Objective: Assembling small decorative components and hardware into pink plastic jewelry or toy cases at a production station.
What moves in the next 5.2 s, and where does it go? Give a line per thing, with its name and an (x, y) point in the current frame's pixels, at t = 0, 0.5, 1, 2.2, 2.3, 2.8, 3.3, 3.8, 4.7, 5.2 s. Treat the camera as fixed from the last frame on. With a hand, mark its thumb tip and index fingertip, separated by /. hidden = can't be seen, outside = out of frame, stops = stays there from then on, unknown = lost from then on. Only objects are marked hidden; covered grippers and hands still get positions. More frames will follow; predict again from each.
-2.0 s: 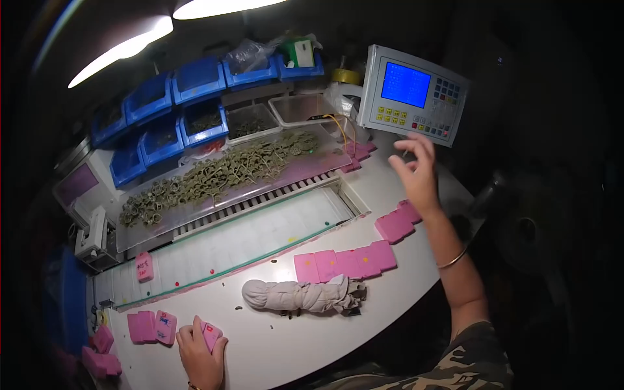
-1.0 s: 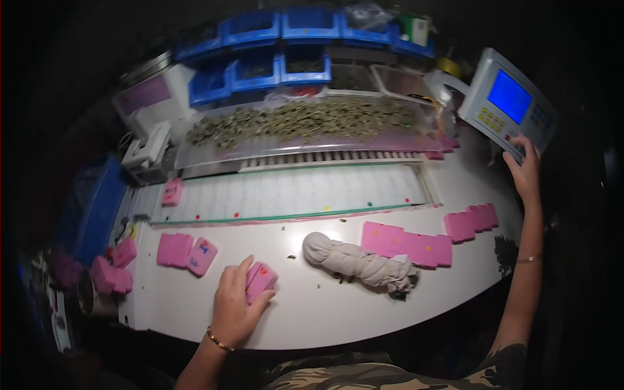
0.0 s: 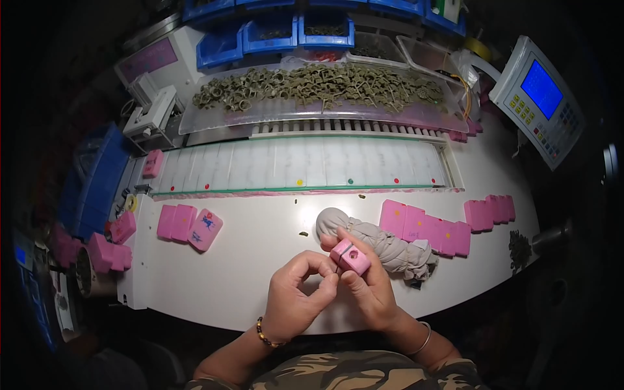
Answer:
pink rubber mold half with red mark: (349, 259) (348, 265) (324, 277) (241, 256) stops
pink rubber mold base half: (354, 253) (351, 267) (333, 276) (327, 273) (326, 274) (309, 270) (320, 291) (320, 299) stops
small pink and yellow mold core: hidden hidden hidden hidden hidden (309, 263) (342, 258) (330, 279) (336, 260) (305, 270)
small olive wax casting: hidden hidden hidden hidden hidden hidden (342, 269) (329, 282) (344, 261) (334, 257)
dark rubber band: (341, 255) (325, 253) (310, 251) hidden hidden hidden hidden hidden hidden hidden
left hand: (336, 277)/(330, 275) (293, 255)/(319, 250) (335, 297)/(327, 250) (313, 257)/(328, 267) (308, 254)/(323, 265) (301, 240)/(311, 252) (318, 250)/(325, 247) (328, 266)/(331, 274) (329, 256)/(334, 247) (328, 261)/(326, 260)
right hand: (343, 274)/(345, 229) (356, 262)/(333, 242) (331, 295)/(327, 250) (332, 278)/(330, 258) (331, 278)/(330, 258) (322, 286)/(322, 275) (349, 253)/(352, 243) (337, 279)/(343, 269) (347, 248)/(350, 242) (348, 257)/(345, 251)

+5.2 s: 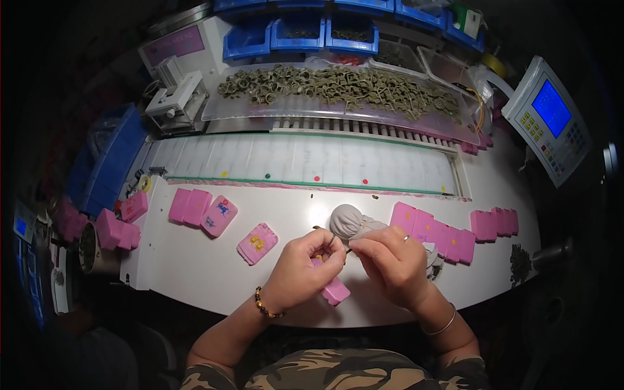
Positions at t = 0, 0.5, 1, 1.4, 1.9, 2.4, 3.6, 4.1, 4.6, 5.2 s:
pink rubber mold base half: (332, 289) (337, 283) (326, 266) (317, 257) (283, 226) (290, 216) (198, 233) (233, 238) (283, 245) (294, 249)
rolled gray cloth pouch: (357, 223) (357, 223) (357, 223) (357, 223) (357, 223) (360, 236) (309, 257) (383, 235) (389, 245) (389, 245)
small pink and yellow mold core: (318, 261) (325, 257) (324, 256) (323, 255) (323, 254) (323, 254) (323, 254) (323, 254) (321, 255) (334, 226)
small olive wax casting: (347, 250) (350, 247) (361, 228) (339, 220) hidden hidden hidden hidden hidden hidden
left hand: (341, 254)/(339, 253) (344, 253)/(341, 250) (331, 238)/(329, 234) (325, 225)/(324, 222) (269, 191)/(294, 203) (263, 188)/(308, 196) (173, 224)/(203, 207) (212, 223)/(244, 216) (262, 229)/(295, 224) (273, 231)/(307, 234)
right hand: (361, 251)/(359, 244) (354, 242)/(357, 242) (365, 221)/(363, 222) (348, 206)/(350, 208) (383, 83)/(382, 77) (371, 235)/(347, 202) (262, 259)/(240, 241) (355, 232)/(338, 215) (321, 259)/(328, 251) (343, 222)/(346, 219)

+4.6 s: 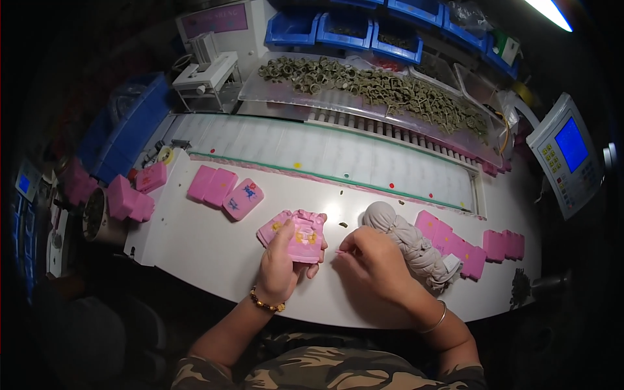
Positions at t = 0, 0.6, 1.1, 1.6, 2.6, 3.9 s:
pink rubber mold half with red mark: (273, 228) (273, 228) (273, 228) (273, 228) (278, 231) (382, 253)
pink rubber mold base half: (306, 238) (318, 244) (337, 257) (353, 259) (383, 238) (388, 247)
small pink and yellow mold core: (343, 253) (362, 225) (339, 247) (348, 245) (378, 230) hidden
left hand: (288, 219)/(321, 218) (299, 223)/(332, 229) (317, 235)/(342, 240) (341, 242)/(346, 240) (275, 236)/(266, 223) (361, 272)/(353, 253)
right hand: (342, 256)/(351, 250) (371, 223)/(374, 220) (344, 251)/(350, 243) (357, 241)/(361, 224) (391, 224)/(366, 216) (361, 265)/(364, 227)

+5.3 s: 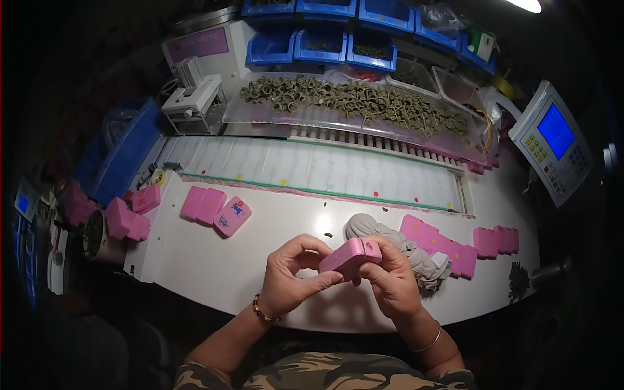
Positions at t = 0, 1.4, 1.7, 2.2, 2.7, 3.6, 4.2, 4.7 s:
pink rubber mold half with red mark: (349, 258) (215, 143) (215, 143) (215, 143) (215, 143) (215, 143) (215, 143) hidden
pink rubber mold base half: (352, 261) (216, 147) (216, 147) (216, 147) (216, 147) (216, 147) (216, 147) hidden
pink rubber mold with blue writing: (232, 216) (238, 211) (294, 244) (361, 272) (387, 243) (351, 263) (361, 250) (335, 276)
pink wedge insert with two yellow tips: hidden hidden hidden hidden (328, 254) (254, 233) stops
left hand: (337, 276)/(331, 253) (248, 205)/(231, 184) (300, 264)/(286, 226) (359, 273)/(365, 277) (312, 251)/(320, 267) (354, 288)/(356, 230) (375, 282)/(359, 249) (331, 224)/(346, 237)
right hand: (363, 268)/(357, 243) (362, 262)/(360, 239) (335, 276)/(339, 238) (347, 289)/(361, 233) (406, 223)/(375, 217) (355, 286)/(359, 243) (373, 243)/(371, 214) (341, 285)/(351, 233)

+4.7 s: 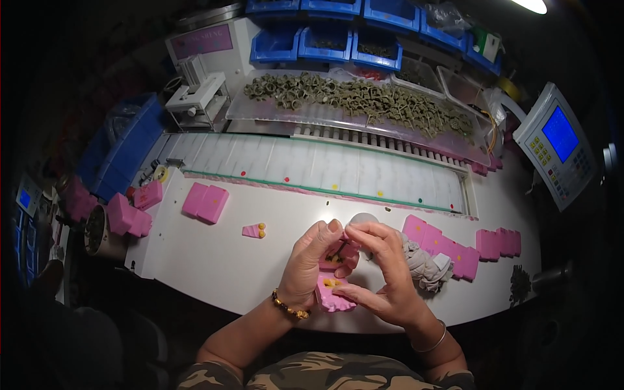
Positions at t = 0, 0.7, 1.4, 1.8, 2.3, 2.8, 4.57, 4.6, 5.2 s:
pink rubber mold with blue writing: (335, 276) (329, 258) (338, 292) (333, 287) (322, 280) (340, 287) (326, 266) (323, 265) (314, 231)
rolled gray cloth pouch: (414, 258) (414, 258) (414, 258) (414, 258) (414, 258) (414, 258) (414, 258) (414, 258) (377, 243)
small pink and yellow mold core: (340, 252) (368, 246) (364, 259) (354, 265) (339, 262) hidden hidden hidden (318, 265)
small olive wax casting: hidden (357, 252) (361, 270) (353, 269) (371, 263) (363, 242) (379, 145) (388, 118) hidden
left hand: (332, 223)/(347, 236) (312, 210)/(327, 230) (356, 256)/(357, 261) (348, 251)/(350, 260) (333, 250)/(330, 255) (358, 249)/(358, 238) (343, 232)/(343, 221) (343, 230)/(343, 220) (305, 195)/(325, 201)
right hand: (341, 285)/(352, 233) (367, 255)/(374, 244) (366, 260)/(371, 252) (358, 265)/(366, 257) (377, 248)/(382, 240) (368, 235)/(371, 231) (379, 145)/(381, 150) (387, 108)/(388, 114) (377, 253)/(360, 219)

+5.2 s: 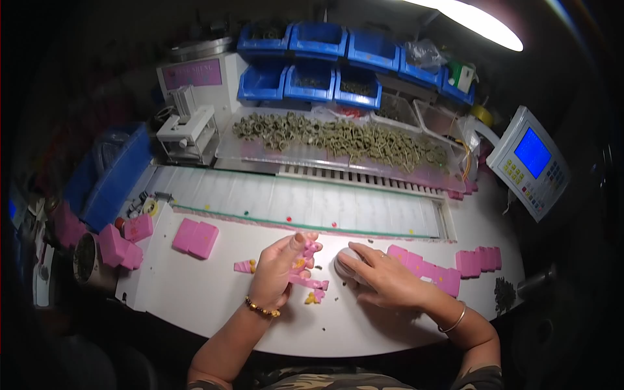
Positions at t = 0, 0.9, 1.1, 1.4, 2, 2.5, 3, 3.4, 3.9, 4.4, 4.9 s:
pink rubber mold with blue writing: (305, 264) (280, 292) (240, 277) (226, 277) (216, 290) (240, 291) (226, 287) (233, 287) (266, 268) (296, 261) (302, 268)
rolled gray cloth pouch: (366, 273) (355, 310) (371, 294) (367, 297) (358, 276) stops
pink wedge insert with two yellow tips: (245, 266) (245, 266) (245, 266) (245, 266) (245, 266) (245, 266) (260, 263) (283, 248) (316, 237) (306, 270) (310, 271)
left hand: (296, 232)/(314, 236) (266, 279)/(273, 245) (201, 251)/(222, 234) (187, 245)/(218, 242) (183, 258)/(213, 263) (208, 258)/(239, 266) (194, 254)/(225, 260) (203, 254)/(234, 260) (233, 240)/(262, 246) (272, 241)/(287, 237) (288, 249)/(300, 242)
right hand: (364, 281)/(347, 251) (332, 319)/(313, 297) (344, 306)/(327, 280) (343, 307)/(320, 291) (245, 271)/(244, 263) (291, 258)/(294, 253) (264, 261)/(262, 253) (288, 248)/(293, 243) (315, 240)/(323, 237) (316, 267)/(319, 256) (324, 265)/(330, 256)

